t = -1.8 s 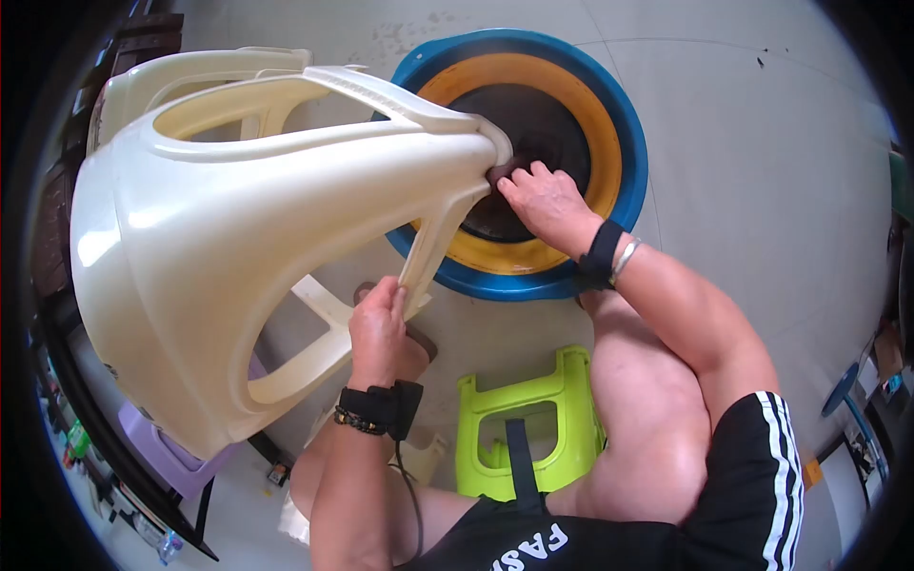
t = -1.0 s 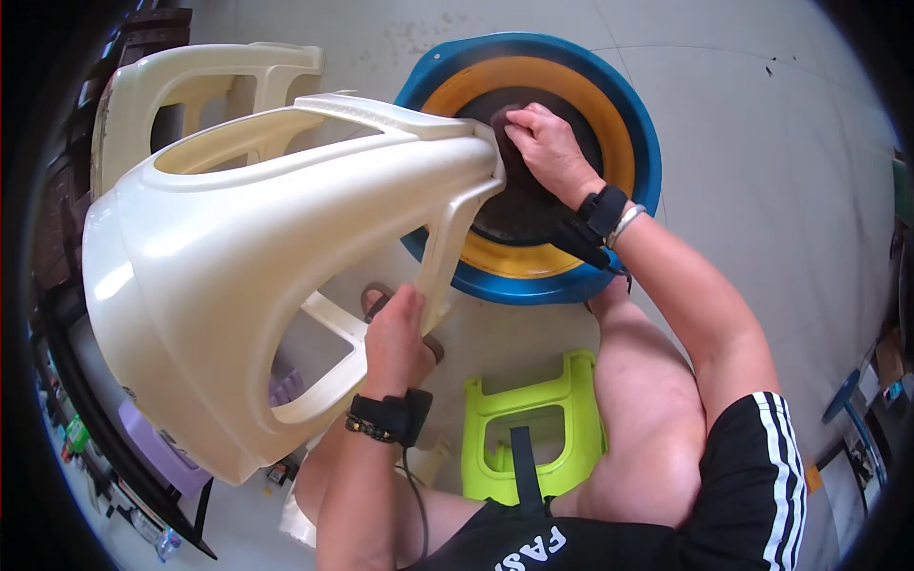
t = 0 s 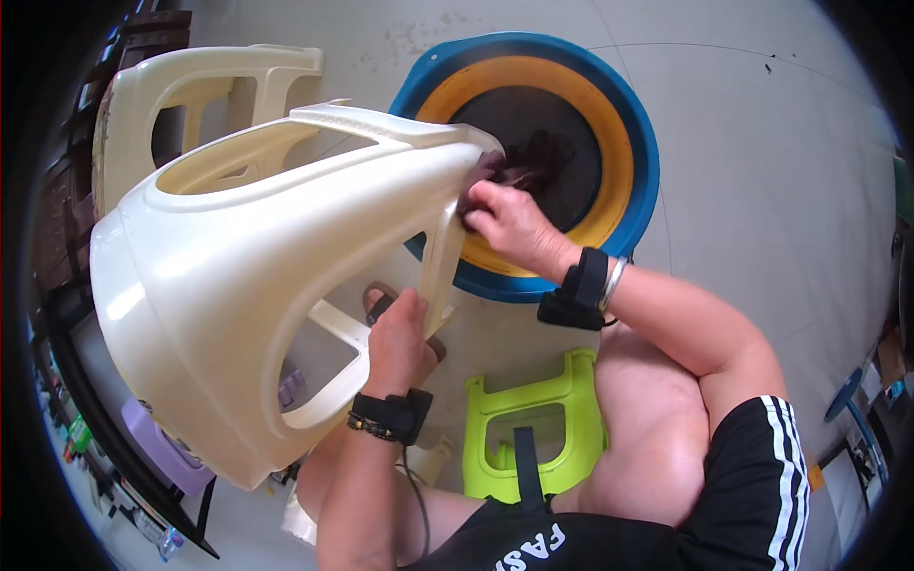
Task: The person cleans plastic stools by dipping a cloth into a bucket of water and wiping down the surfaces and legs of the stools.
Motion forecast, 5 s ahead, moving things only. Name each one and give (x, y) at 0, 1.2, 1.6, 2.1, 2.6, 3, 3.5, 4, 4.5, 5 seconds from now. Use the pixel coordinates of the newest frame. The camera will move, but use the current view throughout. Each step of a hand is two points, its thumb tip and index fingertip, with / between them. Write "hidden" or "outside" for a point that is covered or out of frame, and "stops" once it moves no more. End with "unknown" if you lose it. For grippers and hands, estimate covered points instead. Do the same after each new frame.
dark brown cleaning cloth: (484, 178) (465, 140) (471, 144) (462, 126) (494, 145) (515, 158) (545, 155) (530, 178) (496, 153) (494, 169)
right hand: (472, 211)/(471, 204) (464, 139)/(453, 141) (470, 156)/(462, 143) (455, 159)/(439, 146) (440, 153)/(411, 145) (527, 145)/(515, 144) (557, 162)/(551, 152) (555, 186)/(550, 189) (500, 151)/(489, 143) (495, 167)/(495, 163)

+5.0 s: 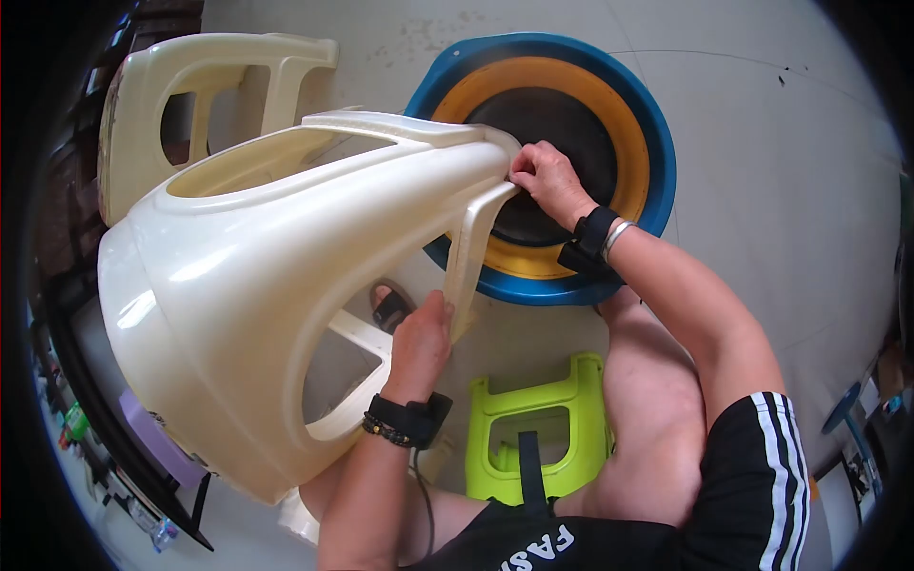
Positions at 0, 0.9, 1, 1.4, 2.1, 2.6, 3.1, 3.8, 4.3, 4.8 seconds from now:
dark brown cleaning cloth: (516, 176) (513, 171) (510, 181) (536, 178) (545, 173) (541, 172) (543, 179) (514, 170) (524, 174) (512, 177)
right hand: (517, 173)/(517, 169) (507, 167)/(514, 166) (507, 175)/(506, 173) (544, 178)/(533, 169) (538, 218)/(534, 214) (536, 212)/(535, 213) (547, 174)/(546, 175) (529, 188)/(512, 184) (534, 176)/(526, 173) (524, 184)/(515, 185)

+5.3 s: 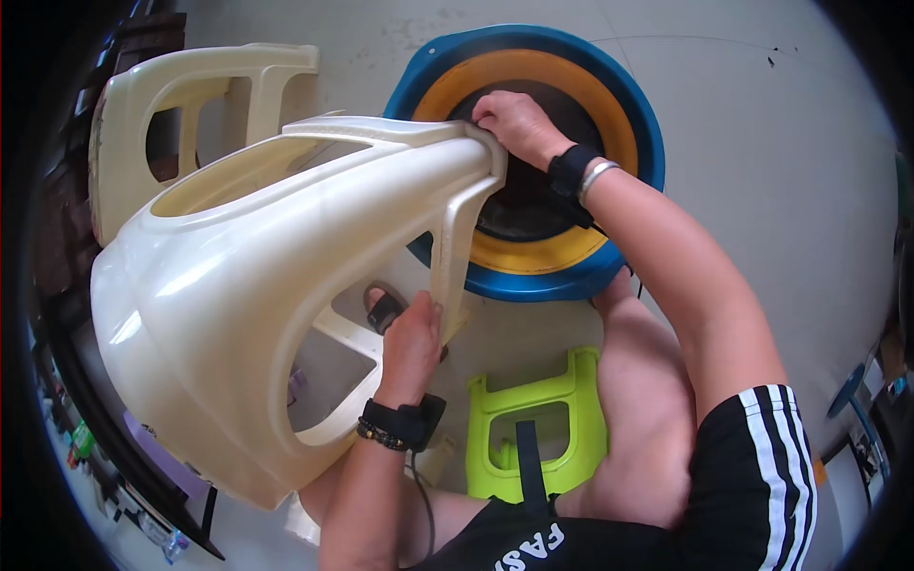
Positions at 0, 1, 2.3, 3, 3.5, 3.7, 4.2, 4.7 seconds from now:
dark brown cleaning cloth: (486, 124) (497, 176) (542, 171) (504, 178) (480, 171) (497, 165) (540, 154) (500, 119)
right hand: (482, 121)/(479, 119) (503, 179)/(498, 177) (554, 171)/(551, 167) (500, 192)/(498, 181) (489, 176)/(483, 171) (513, 181)/(501, 176) (555, 177)/(532, 168) (500, 105)/(495, 99)

